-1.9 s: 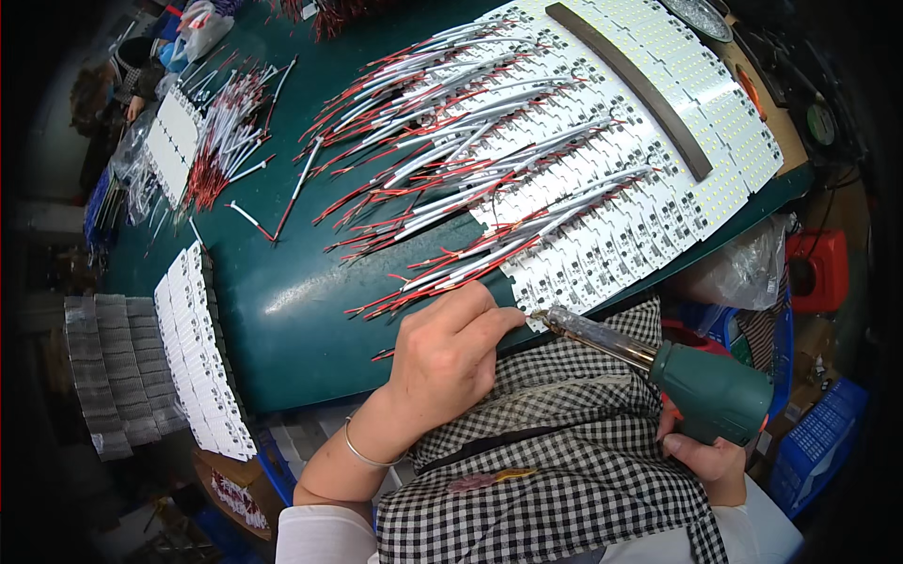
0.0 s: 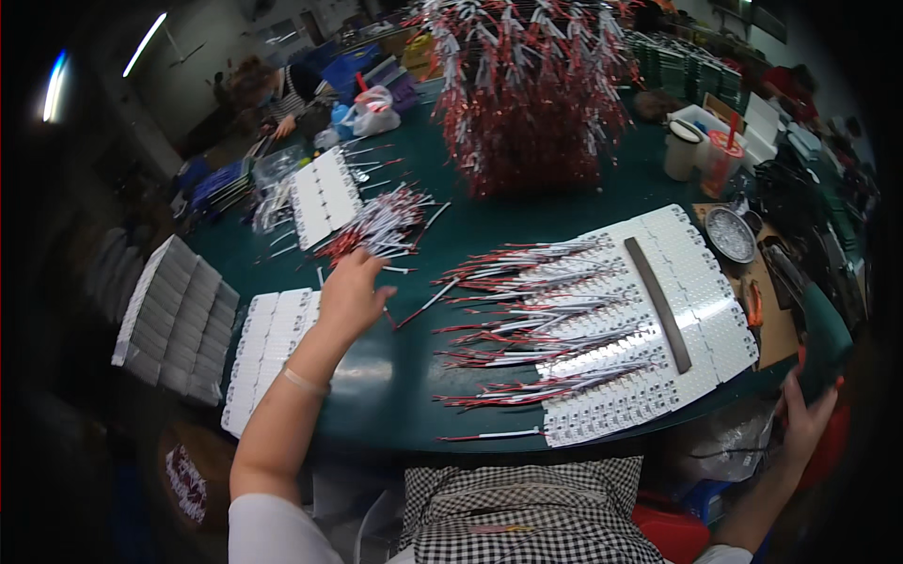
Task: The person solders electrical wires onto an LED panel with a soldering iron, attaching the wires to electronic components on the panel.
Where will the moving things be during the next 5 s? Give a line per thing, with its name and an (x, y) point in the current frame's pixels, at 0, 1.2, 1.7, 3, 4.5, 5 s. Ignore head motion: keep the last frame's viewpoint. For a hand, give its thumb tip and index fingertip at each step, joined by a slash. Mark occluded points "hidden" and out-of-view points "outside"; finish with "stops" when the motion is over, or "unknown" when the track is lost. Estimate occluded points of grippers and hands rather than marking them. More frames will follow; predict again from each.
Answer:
green soldering gun: (823, 345) (732, 405) (721, 409) (712, 461) (661, 496) (687, 488)
bunch of red and white wires: hidden (355, 245) (356, 300) (430, 361) hidden (530, 460)
left hand: (387, 300)/(383, 273) (364, 250)/(370, 248) (367, 317)/(347, 319) (450, 346)/(461, 332) unknown
right hand: (785, 382)/(804, 352) (702, 450)/(727, 407) (690, 455)/(713, 413) (669, 508)/(701, 458) (625, 537)/(636, 505) (647, 530)/(665, 491)

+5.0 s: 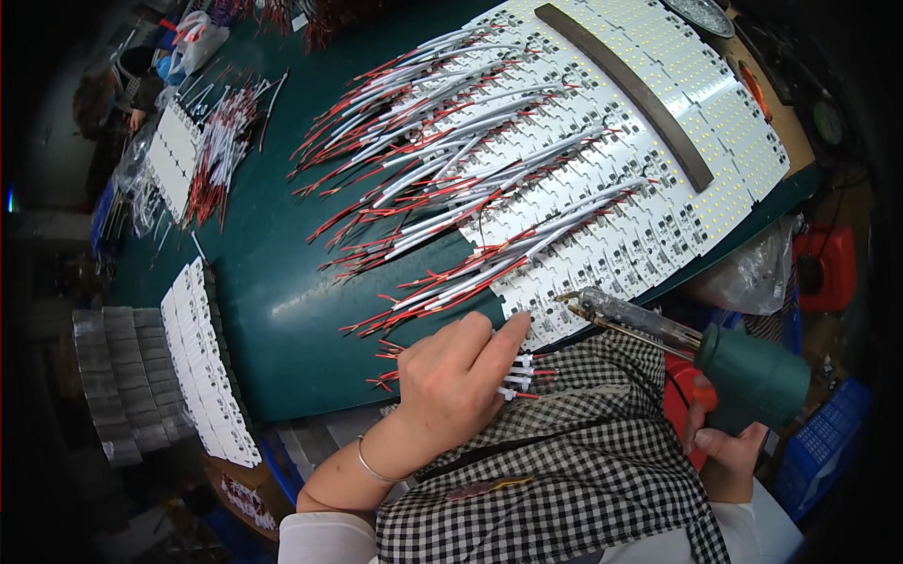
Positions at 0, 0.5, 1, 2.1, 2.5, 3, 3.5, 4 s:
green soldering gun: (739, 369) (718, 394) (700, 405) (754, 377) (755, 370) (744, 377) (732, 380) (713, 380)
bunch of red and white wires: (511, 375) (503, 369) (507, 373) (507, 376) (487, 391) (523, 376) stops
left hand: (488, 354)/(521, 320) (487, 350)/(519, 327) (494, 351)/(525, 328) (488, 349)/(523, 303) (479, 351)/(507, 322) (510, 350)/(537, 312) (518, 350)/(543, 311) (527, 351)/(543, 309)
right hand: (697, 439)/(709, 369) (683, 462)/(695, 402) (668, 448)/(674, 411) (707, 445)/(733, 367) (710, 437)/(733, 362) (696, 445)/(729, 363) (687, 448)/(717, 370) (675, 445)/(688, 376)

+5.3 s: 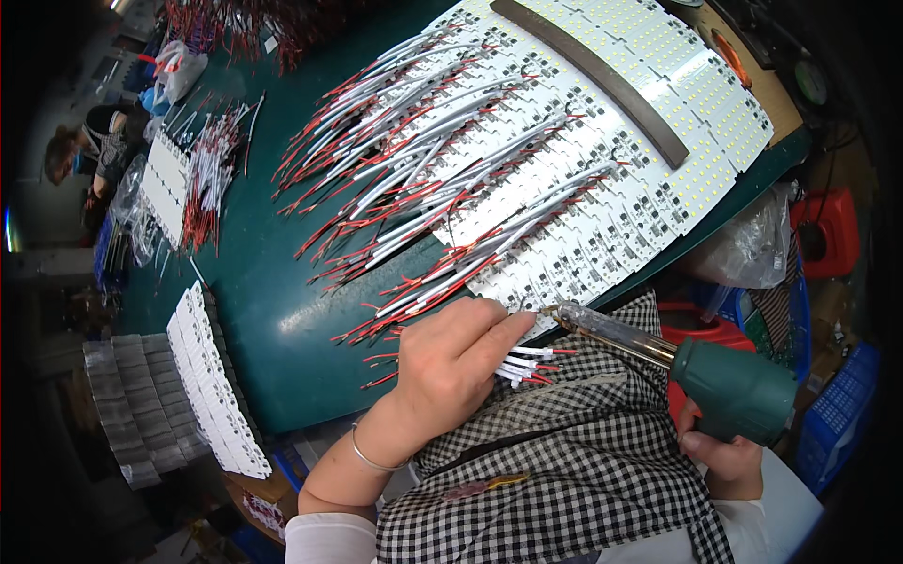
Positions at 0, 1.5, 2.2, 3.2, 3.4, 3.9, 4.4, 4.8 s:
green soldering gun: (720, 384) (764, 357) (752, 354) (734, 356) (728, 357) (718, 357) (744, 356) (748, 365)
bunch of red and white wires: (514, 365) (518, 337) (514, 352) (524, 351) (524, 353) (523, 352) (526, 350) (515, 333)
left hand: (500, 342)/(526, 314) (482, 330)/(531, 279) (488, 334)/(523, 293) (494, 336)/(527, 292) (494, 335)/(528, 292) (500, 331)/(532, 292) (504, 329)/(535, 291) (487, 329)/(529, 295)
right hand: (681, 447)/(697, 374) (717, 428)/(735, 358) (708, 428)/(730, 345) (690, 434)/(717, 352) (689, 427)/(708, 353) (679, 433)/(696, 357) (694, 431)/(714, 353) (701, 442)/(727, 360)

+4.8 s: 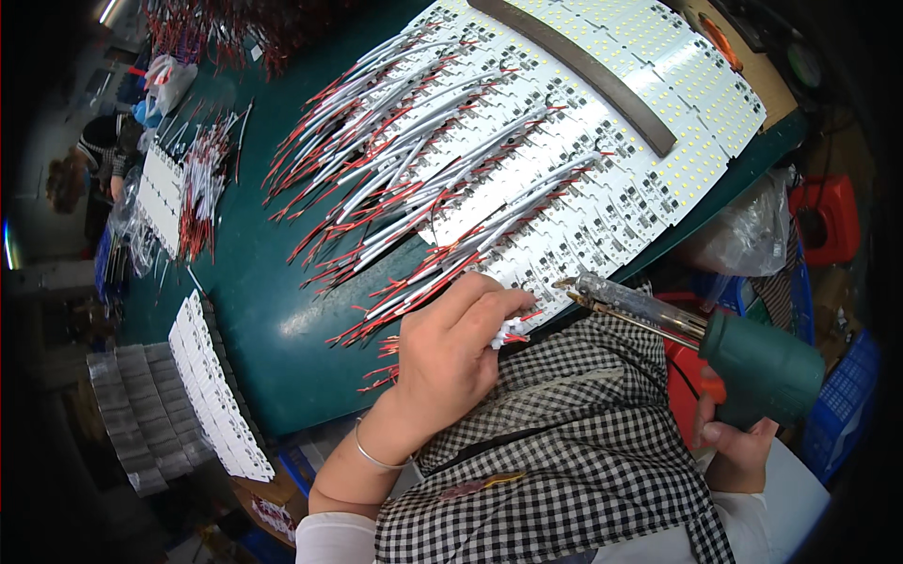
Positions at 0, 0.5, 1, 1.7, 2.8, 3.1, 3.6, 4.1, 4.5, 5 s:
green soldering gun: (748, 358) (729, 369) (711, 398) (725, 376) (757, 347) (750, 349) (732, 351) (716, 362) (755, 350) (746, 373)
bunch of red and white wires: (506, 331) (523, 335) (526, 352) (526, 351) (521, 330) (520, 332) (515, 338) (515, 336) (516, 336) (518, 319)
left hand: (478, 327)/(519, 293) (483, 335)/(527, 300) (496, 344)/(526, 299) (496, 347)/(526, 301) (492, 310)/(532, 271) (480, 321)/(534, 272) (487, 324)/(534, 279) (485, 323)/(532, 278) (485, 321)/(529, 280) (493, 315)/(535, 287)
right hand: (700, 438)/(727, 354) (689, 436)/(703, 371) (681, 438)/(694, 379) (681, 438)/(703, 370) (709, 422)/(739, 338) (703, 423)/(734, 339) (691, 425)/(708, 350) (679, 421)/(689, 360) (704, 420)/(731, 340) (697, 439)/(724, 364)

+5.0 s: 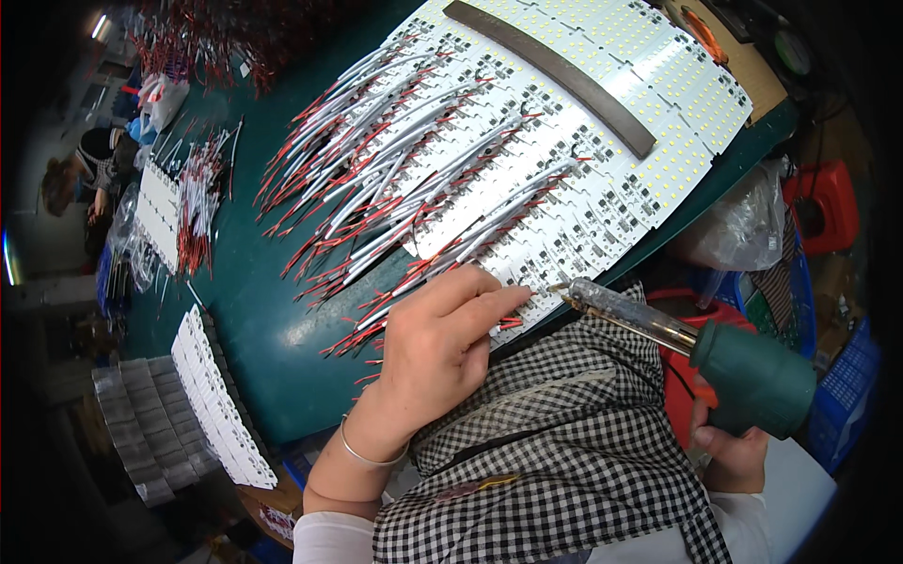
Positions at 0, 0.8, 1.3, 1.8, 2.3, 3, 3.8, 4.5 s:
green soldering gun: (739, 371) (717, 388) (777, 361) (768, 346) (760, 349) (740, 346) (758, 339) (753, 362)
bunch of red and white wires: (502, 326) (515, 334) (517, 334) (510, 296) (521, 312) (528, 330) (534, 327) (389, 375)
left hand: (479, 323)/(518, 294) (474, 330)/(524, 294) (479, 327)/(524, 295) (486, 307)/(515, 239) (487, 309)/(530, 269) (502, 312)/(531, 274) stops
right hand: (691, 439)/(717, 363) (695, 427)/(689, 397) (720, 426)/(746, 348) (716, 419)/(738, 344) (709, 419)/(738, 343) (694, 415)/(715, 344) (708, 411)/(724, 335) (702, 431)/(722, 357)

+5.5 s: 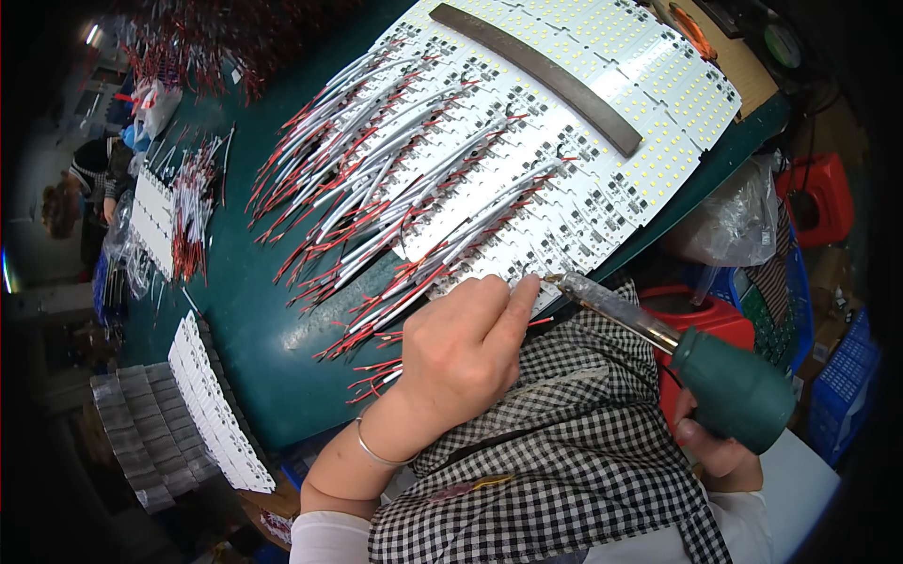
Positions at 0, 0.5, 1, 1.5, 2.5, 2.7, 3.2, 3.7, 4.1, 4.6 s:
green soldering gun: (720, 381) (793, 348) (766, 343) (758, 343) (750, 338) (748, 337) (744, 339) (743, 339) (734, 337) (733, 339)
left hand: (501, 315)/(528, 281) (501, 314)/(529, 277) (498, 297)/(533, 261) stops
right hand: (691, 432)/(689, 381) (730, 410)/(752, 338) (712, 413)/(736, 338) (706, 411)/(733, 331) (703, 407)/(723, 326) (703, 408)/(721, 326) (700, 409)/(716, 329) (700, 405)/(715, 332) (695, 396)/(709, 334) (692, 402)/(706, 348)

